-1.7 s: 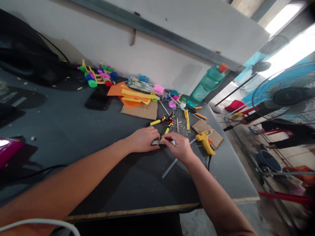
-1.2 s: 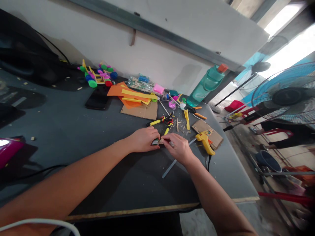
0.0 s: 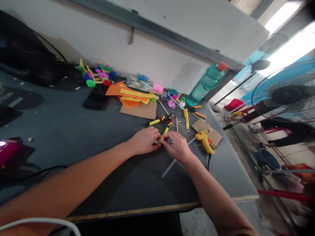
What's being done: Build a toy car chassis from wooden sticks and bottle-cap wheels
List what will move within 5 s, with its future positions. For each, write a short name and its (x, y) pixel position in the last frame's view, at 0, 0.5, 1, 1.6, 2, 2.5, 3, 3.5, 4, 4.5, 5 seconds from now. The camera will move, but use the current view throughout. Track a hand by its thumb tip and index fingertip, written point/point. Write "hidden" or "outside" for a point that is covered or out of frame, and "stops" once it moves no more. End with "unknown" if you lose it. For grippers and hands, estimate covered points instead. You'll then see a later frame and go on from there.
wooden stick chassis with bottle-cap wheels: (161, 142) (162, 142) (162, 141) (162, 142) (162, 142) (160, 142) (156, 144) stops
left hand: (161, 145)/(158, 142) (161, 145)/(158, 142) (161, 145)/(159, 141) (161, 146)/(160, 141) (158, 147)/(159, 139) (154, 139)/(156, 132) (152, 136)/(155, 133) (148, 134)/(156, 129) (155, 144)/(159, 134) (153, 141)/(158, 134) (154, 141)/(159, 134)
right hand: (163, 140)/(162, 140) (163, 140)/(161, 140) (163, 141)/(161, 139) (163, 142)/(161, 135) (163, 143)/(162, 136) (163, 149)/(164, 141) (153, 155)/(162, 145) (163, 140)/(160, 135) (156, 140)/(154, 138) stops

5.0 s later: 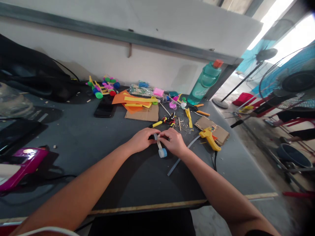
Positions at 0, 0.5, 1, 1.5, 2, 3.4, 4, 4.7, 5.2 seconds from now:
wooden stick chassis with bottle-cap wheels: (160, 146) (160, 145) (160, 145) (158, 138) stops
left hand: (158, 141)/(162, 134) (158, 141)/(162, 135) (158, 141)/(162, 134) (154, 135)/(159, 127) (153, 132)/(156, 129) (153, 133)/(157, 127) (153, 133)/(157, 128) (150, 133)/(150, 132) (155, 135)/(151, 134)
right hand: (160, 138)/(158, 138) (160, 138)/(158, 139) (160, 139)/(158, 136) (158, 148)/(162, 142) (160, 145)/(161, 141) (160, 133)/(156, 128) (162, 133)/(157, 127) (156, 132)/(156, 132) (157, 131)/(156, 132)

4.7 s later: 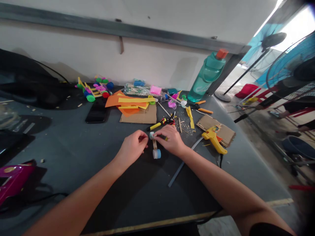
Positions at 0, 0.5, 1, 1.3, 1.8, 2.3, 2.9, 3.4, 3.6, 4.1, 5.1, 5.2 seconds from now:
left hand: (147, 139)/(148, 138) (153, 141)/(148, 140) (154, 142)/(147, 140) (153, 142)/(147, 140) (154, 141)/(146, 139) (154, 142)/(145, 140) (152, 140)/(149, 138) (154, 141)/(155, 145) stops

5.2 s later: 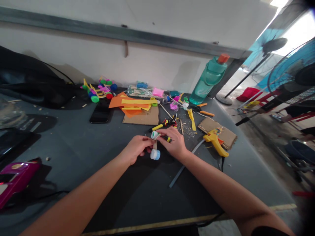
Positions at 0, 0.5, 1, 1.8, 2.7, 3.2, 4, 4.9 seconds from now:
wooden stick chassis with bottle-cap wheels: (155, 145) (153, 141) (154, 134) (155, 135) (154, 137) (154, 138) (154, 139) (155, 142)
left hand: (157, 141)/(155, 145) (155, 137)/(153, 141) (152, 139)/(151, 142) (146, 136)/(148, 129) (147, 140)/(148, 131) (146, 140)/(146, 133) (146, 144)/(148, 134) (148, 144)/(147, 138)
right hand: (158, 137)/(156, 133) (159, 142)/(161, 135) (162, 138)/(161, 133) (161, 138)/(160, 129) (162, 140)/(161, 131) (165, 141)/(161, 131) (168, 142)/(162, 133) (165, 144)/(161, 138)

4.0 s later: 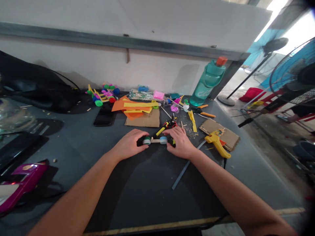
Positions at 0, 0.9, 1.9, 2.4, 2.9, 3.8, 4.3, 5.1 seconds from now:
wooden stick chassis with bottle-cap wheels: (155, 141) (156, 144) (159, 146) (158, 145) (157, 144) stops
left hand: (148, 146)/(150, 136) (149, 145)/(148, 140) (152, 149)/(153, 144) (157, 149)/(155, 144) (157, 147)/(157, 145) (156, 146)/(157, 145) (156, 146)/(157, 145) (154, 145)/(154, 138)
right hand: (169, 144)/(163, 135) (166, 145)/(162, 140) (159, 145)/(156, 140) (158, 145)/(156, 144) (158, 143)/(156, 143) (157, 143)/(156, 143) (157, 143)/(156, 143) (162, 146)/(159, 137)

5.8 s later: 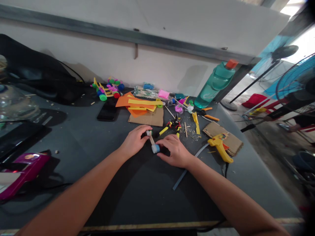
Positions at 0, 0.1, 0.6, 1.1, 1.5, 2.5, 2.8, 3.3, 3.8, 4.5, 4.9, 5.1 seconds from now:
wooden stick chassis with bottle-cap wheels: (153, 142) (153, 142) (152, 142) (151, 141) (151, 141) (152, 143) (159, 145) stops
left hand: (148, 136)/(153, 129) (147, 136)/(153, 129) (145, 136)/(152, 128) (147, 134)/(150, 127) (143, 134)/(150, 128) (147, 138)/(154, 131) (154, 146)/(155, 141) (159, 150)/(157, 146) (158, 149)/(158, 146) (158, 146)/(159, 145) stops
right hand: (159, 154)/(156, 146) (159, 154)/(156, 146) (160, 154)/(156, 145) (158, 157)/(152, 145) (161, 154)/(155, 143) (160, 154)/(155, 148) (164, 149)/(164, 146) (160, 147)/(159, 142) (160, 144)/(158, 143) (158, 142)/(157, 142) stops

